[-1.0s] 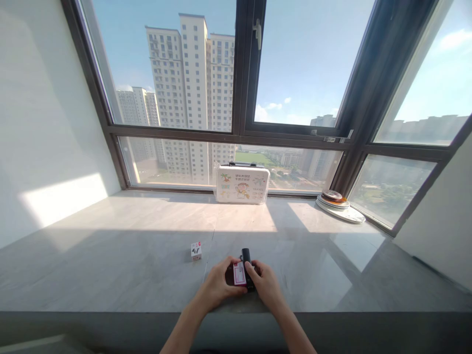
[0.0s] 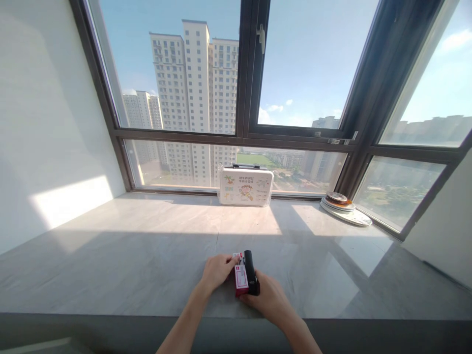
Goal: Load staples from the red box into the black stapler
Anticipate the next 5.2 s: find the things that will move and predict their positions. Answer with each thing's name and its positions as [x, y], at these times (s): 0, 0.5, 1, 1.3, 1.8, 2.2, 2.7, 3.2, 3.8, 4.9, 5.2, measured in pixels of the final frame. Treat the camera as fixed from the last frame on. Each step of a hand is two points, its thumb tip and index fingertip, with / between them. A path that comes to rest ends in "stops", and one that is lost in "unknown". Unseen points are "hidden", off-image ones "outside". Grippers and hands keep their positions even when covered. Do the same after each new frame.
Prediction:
black stapler: [251, 271] [259, 270] [312, 268] [322, 269] stops
small white printed box: [239, 259] [245, 258] [294, 256] [304, 257] [301, 259] stops
red staple box: [241, 276] [249, 276] [302, 272] [313, 273] stops
red staple box: [242, 290] [250, 289] [305, 283] [316, 283] [312, 284] stops
red staple box: [242, 295] [250, 294] [304, 288] [315, 288] stops
left hand: [240, 255]/[234, 272] [247, 256]/[242, 279] [297, 256]/[290, 274] [307, 256]/[300, 273] [257, 246]/[259, 254] [239, 267]/[242, 255] [245, 273]/[243, 256] stops
right hand: [246, 298]/[247, 278] [255, 296]/[254, 281] [310, 290]/[307, 283] [319, 291]/[316, 283] [329, 307]/[336, 312] [261, 275]/[261, 268] [256, 273]/[259, 256] unknown

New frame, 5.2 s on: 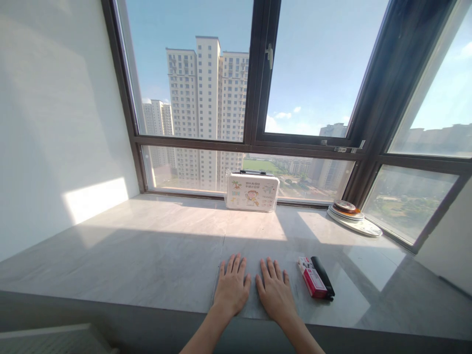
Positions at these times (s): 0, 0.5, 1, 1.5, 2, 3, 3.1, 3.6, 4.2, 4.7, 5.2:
black stapler: [323, 277] [323, 277] [323, 277] [323, 277] [323, 277] [273, 271] [260, 270] [268, 278] stops
small white printed box: [305, 265] [305, 265] [305, 265] [305, 265] [305, 265] [261, 257] [249, 256] stops
red staple box: [316, 280] [316, 280] [316, 280] [316, 280] [316, 280] [265, 273] [251, 274] [239, 274] [218, 260] [202, 278] [206, 270]
red staple box: [316, 289] [316, 289] [316, 289] [316, 289] [316, 289] [265, 284] [251, 284] [239, 283] [218, 267] [217, 256] [217, 256]
red staple box: [316, 295] [316, 295] [316, 295] [316, 295] [316, 295] [265, 289] [251, 289] [243, 285] [234, 280] [234, 280] [235, 272]
right hand: [259, 278]/[262, 261] [259, 277]/[262, 261] [259, 278]/[262, 262] [259, 278]/[262, 262] [261, 274]/[261, 261] [270, 260]/[268, 269] [260, 258]/[258, 265] [270, 266]/[268, 269] stops

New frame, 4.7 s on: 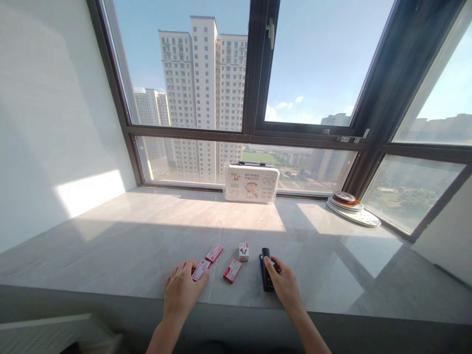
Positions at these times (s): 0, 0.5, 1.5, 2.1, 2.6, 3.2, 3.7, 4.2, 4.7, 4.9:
red staple box: [232, 270] [234, 264] [236, 282] [236, 286] [250, 281] [240, 279] [238, 282] [251, 282] stops
left hand: [205, 269]/[199, 271] [240, 267]/[241, 256] [242, 295]/[246, 271] [240, 295]/[237, 282] [241, 290]/[239, 278] [241, 290]/[238, 275] [238, 288]/[238, 280] [236, 276]/[231, 289] [242, 274]/[243, 275] [241, 272]/[241, 279]
right hand: [268, 260]/[266, 263] [267, 260]/[265, 263] [284, 248]/[278, 248] [247, 278]/[249, 288] [262, 270]/[262, 272] [238, 260]/[237, 262] [245, 281]/[242, 282] [266, 273]/[271, 291] [287, 265]/[286, 265] [271, 251]/[271, 252]

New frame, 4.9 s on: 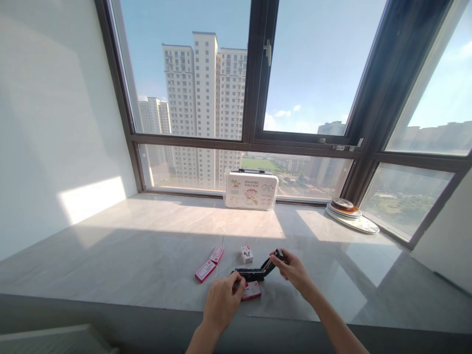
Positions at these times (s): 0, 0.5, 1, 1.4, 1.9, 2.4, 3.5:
black stapler: [260, 272] [246, 272] [250, 272] [249, 270] [257, 274] [262, 260] [207, 267]
small white printed box: [246, 254] [246, 254] [246, 254] [246, 254] [246, 254] [247, 254] [202, 257]
red staple box: [216, 255] [216, 255] [216, 255] [216, 255] [221, 254] [235, 252] [196, 253]
red staple box: [251, 291] [251, 291] [218, 278] [214, 272] hidden hidden hidden
left hand: [242, 279]/[242, 286] [245, 283]/[246, 285] [226, 280]/[223, 280] [219, 273]/[217, 265] [229, 271]/[228, 253] [246, 266]/[242, 252] [202, 266]/[205, 256]
right hand: [271, 257]/[271, 259] [241, 272]/[245, 267] [247, 268]/[251, 264] [246, 267]/[251, 264] [255, 270]/[257, 270] [258, 249]/[262, 262] [210, 264]/[206, 267]

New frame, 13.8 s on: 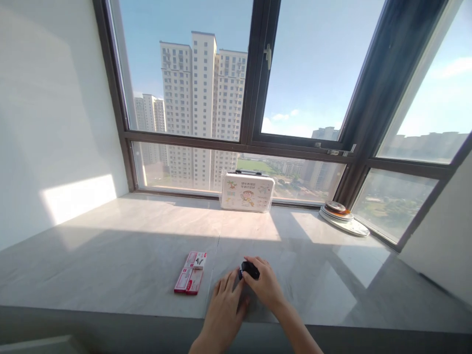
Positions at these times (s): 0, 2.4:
black stapler: [249, 270] [257, 263]
red staple box: [194, 282] [234, 282]
left hand: [245, 297]/[248, 277] [237, 292]/[238, 275]
right hand: [249, 272]/[243, 258] [244, 282]/[244, 280]

